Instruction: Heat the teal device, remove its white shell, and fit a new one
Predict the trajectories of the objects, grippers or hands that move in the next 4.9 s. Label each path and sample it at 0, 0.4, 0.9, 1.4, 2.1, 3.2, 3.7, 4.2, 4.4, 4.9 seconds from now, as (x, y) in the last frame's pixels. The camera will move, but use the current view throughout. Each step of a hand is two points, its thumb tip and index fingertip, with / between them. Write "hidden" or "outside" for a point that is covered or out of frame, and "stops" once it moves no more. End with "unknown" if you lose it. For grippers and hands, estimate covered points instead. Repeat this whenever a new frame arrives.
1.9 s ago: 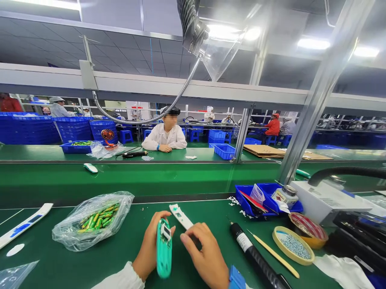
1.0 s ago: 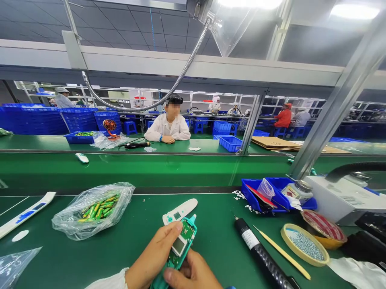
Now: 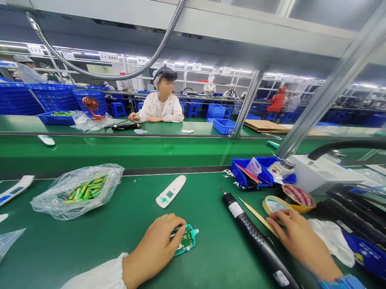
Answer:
teal device body: (183, 241) (182, 243) (178, 253) (178, 255) (178, 256) (179, 256) (178, 253) (176, 257) (176, 256) (178, 254)
wooden-handled pick tool: (261, 218) (263, 212) (243, 238) (224, 234) (221, 238) (217, 239) (217, 236) (212, 241) (211, 242) (228, 249)
left hand: (184, 227)/(188, 230) (185, 227)/(188, 232) (187, 235)/(188, 242) (187, 236)/(189, 244) (187, 237)/(189, 245) (188, 236)/(189, 246) (195, 260)/(191, 242) (192, 272)/(185, 246) (191, 270)/(185, 246) (191, 268)/(188, 244)
right hand: (267, 218)/(270, 221) (265, 220)/(268, 219) (239, 229)/(238, 249) (206, 224)/(206, 240) (198, 236)/(199, 245) (196, 237)/(196, 250) (197, 235)/(198, 246) (190, 238)/(190, 246) (190, 237)/(189, 248) (202, 242)/(199, 250)

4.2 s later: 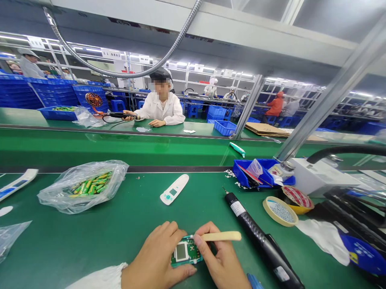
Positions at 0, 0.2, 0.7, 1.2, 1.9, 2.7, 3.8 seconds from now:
wooden-handled pick tool: (217, 237) (217, 238) (233, 245) (231, 258) (230, 257) (235, 258) (236, 252)
left hand: (196, 267)/(189, 242) (195, 265)/(189, 242) (195, 263)/(192, 240) (194, 262)/(191, 237) (193, 262)/(191, 232) (192, 262)/(192, 234) (193, 261)/(191, 237)
right hand: (196, 233)/(195, 242) (195, 233)/(194, 244) (207, 238)/(204, 246) (207, 252)/(206, 261) (206, 251)/(205, 264) (212, 252)/(209, 263) (210, 248)/(208, 259)

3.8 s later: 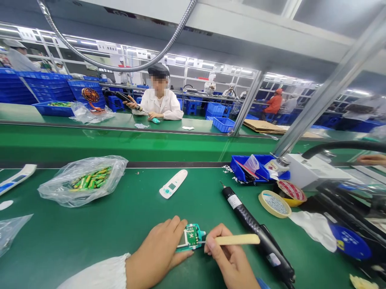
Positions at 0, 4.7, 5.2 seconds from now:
teal device body: (183, 239) outside (307, 254)
wooden-handled pick tool: (232, 240) hidden (254, 211)
left hand: (191, 250)/(189, 228) outside unknown

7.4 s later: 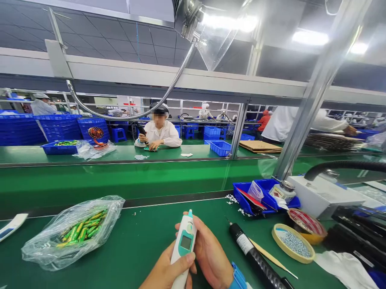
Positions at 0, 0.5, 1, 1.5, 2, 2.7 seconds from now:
teal device body: (185, 250) (185, 251) (180, 248) (171, 241) (177, 230) (178, 240)
white device shell: (182, 251) (182, 252) (177, 249) (170, 239) hidden hidden
left hand: (197, 248)/(193, 253) (196, 250)/(191, 258) (183, 230)/(187, 254) (175, 222)/(182, 228) (181, 253)/(183, 218) (184, 265)/(183, 247)
right hand: (197, 214)/(184, 215) (189, 220)/(182, 217) (191, 220)/(190, 209) (182, 246)/(164, 236) (182, 219)/(181, 224) (186, 203)/(177, 215)

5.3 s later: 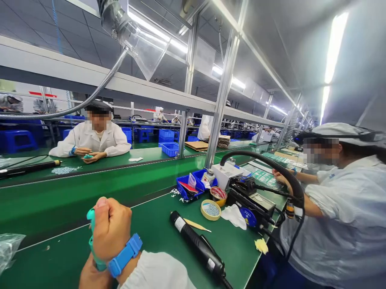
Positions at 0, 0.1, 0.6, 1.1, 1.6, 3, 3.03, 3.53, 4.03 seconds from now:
teal device body: (93, 241) (95, 241) (104, 247) (110, 250) (110, 242) (76, 252) stops
white device shell: hidden hidden hidden (123, 244) (128, 247) (138, 244) (135, 245) (128, 264) (130, 265)

